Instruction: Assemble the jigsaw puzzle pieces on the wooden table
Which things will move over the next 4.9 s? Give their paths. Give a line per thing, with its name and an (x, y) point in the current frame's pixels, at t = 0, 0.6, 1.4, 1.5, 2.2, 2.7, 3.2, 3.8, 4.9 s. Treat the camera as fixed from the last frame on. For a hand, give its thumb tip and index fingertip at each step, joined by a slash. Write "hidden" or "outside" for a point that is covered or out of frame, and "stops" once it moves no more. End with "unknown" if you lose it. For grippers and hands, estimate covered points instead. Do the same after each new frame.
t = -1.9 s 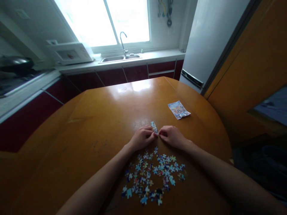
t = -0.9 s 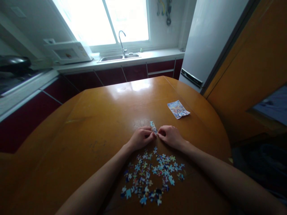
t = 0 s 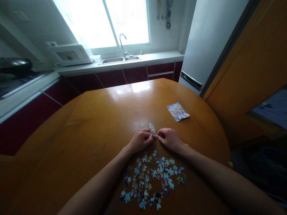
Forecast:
small puzzle piece: (180, 180) (180, 180) (180, 180) (180, 180) (180, 180) (180, 180) (180, 179) (164, 137) (156, 140)
left hand: (154, 136)/(155, 142) (151, 133)/(149, 141) (150, 131)/(149, 138) (151, 133)/(151, 140) (149, 130)/(151, 137) (150, 130)/(151, 136) (150, 129)/(151, 136) (149, 129)/(151, 134) (151, 137)/(153, 143)
right hand: (158, 136)/(159, 138) (161, 135)/(159, 136) (160, 136)/(158, 138) (160, 136)/(158, 138) (161, 135)/(158, 136) (172, 152)/(171, 154) (186, 181)/(184, 183) (163, 138)/(162, 136) (158, 140)/(156, 141)

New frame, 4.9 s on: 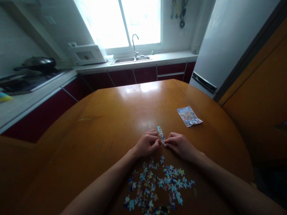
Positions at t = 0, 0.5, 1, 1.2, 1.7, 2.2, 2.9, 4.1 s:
left hand: (159, 141)/(160, 148) (159, 140)/(160, 146) (162, 141)/(161, 149) (163, 142)/(160, 149) (163, 141)/(158, 149) (156, 131)/(159, 128) (156, 134)/(161, 130) (157, 135)/(162, 132)

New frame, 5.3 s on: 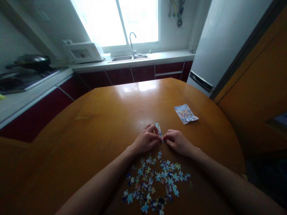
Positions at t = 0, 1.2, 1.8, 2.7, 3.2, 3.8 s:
left hand: (159, 140)/(162, 142) (153, 134)/(158, 137) (158, 138)/(162, 141) (155, 136)/(159, 141) (158, 138)/(162, 141) (155, 137)/(161, 139)
right hand: (167, 140)/(163, 142) (170, 133)/(166, 133) (167, 140)/(162, 141) (167, 140)/(161, 141) (167, 140)/(161, 141) (167, 138)/(163, 140)

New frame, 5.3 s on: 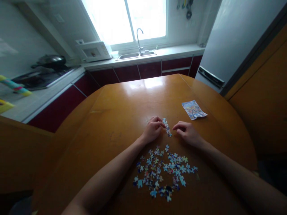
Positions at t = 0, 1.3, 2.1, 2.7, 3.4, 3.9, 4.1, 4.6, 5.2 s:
small puzzle piece: hidden hidden hidden hidden hidden (156, 151) (157, 152) (173, 127) (170, 131)
left hand: (160, 126)/(166, 129) (156, 124)/(162, 126) (155, 123)/(161, 125) (155, 123)/(161, 125) (155, 124)/(161, 125) (156, 123)/(162, 125) (156, 124)/(162, 125) (160, 125)/(165, 125) (170, 134)/(170, 130)
right hand: (177, 131)/(173, 132) (178, 131)/(174, 132) (177, 132)/(172, 133) (176, 132)/(172, 133) (163, 146)/(160, 147) (157, 153)/(158, 154) (158, 153)/(157, 155) (173, 127)/(174, 127) (170, 131)/(171, 127)

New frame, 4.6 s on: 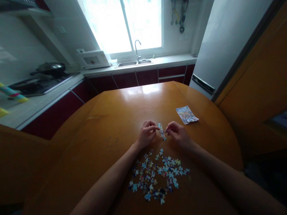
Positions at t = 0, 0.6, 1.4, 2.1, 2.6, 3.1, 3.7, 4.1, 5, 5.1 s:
small puzzle piece: (167, 131) (164, 135) (164, 137) (164, 140) stops
left hand: (155, 130)/(160, 130) (164, 138)/(165, 135) (163, 138)/(163, 136) (159, 138)/(162, 142) (161, 141)/(165, 144) (161, 141)/(165, 144) stops
right hand: (166, 131)/(168, 131) (164, 135)/(165, 132) (166, 138)/(166, 139) (168, 141)/(168, 143) stops

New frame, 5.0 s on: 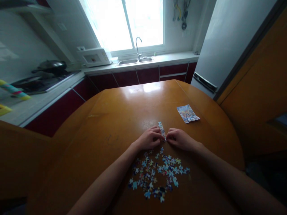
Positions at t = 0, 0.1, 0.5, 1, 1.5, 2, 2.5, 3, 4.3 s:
small puzzle piece: hidden hidden hidden (164, 173) (164, 173) (164, 173) (162, 153) (166, 133) (165, 137)
left hand: (159, 140)/(165, 142) (159, 140)/(165, 142) (158, 133)/(164, 133) (157, 131)/(162, 131) (156, 130)/(161, 132) (156, 130)/(160, 132) (156, 130)/(161, 131) (167, 139)/(165, 132) (164, 137)/(165, 136)
right hand: (169, 140)/(167, 142) (169, 140)/(167, 142) (167, 140)/(166, 141) (168, 138)/(167, 140) (168, 142)/(166, 143) (167, 183)/(169, 182) (166, 156)/(162, 156) (167, 134)/(168, 134) (167, 138)/(166, 139)

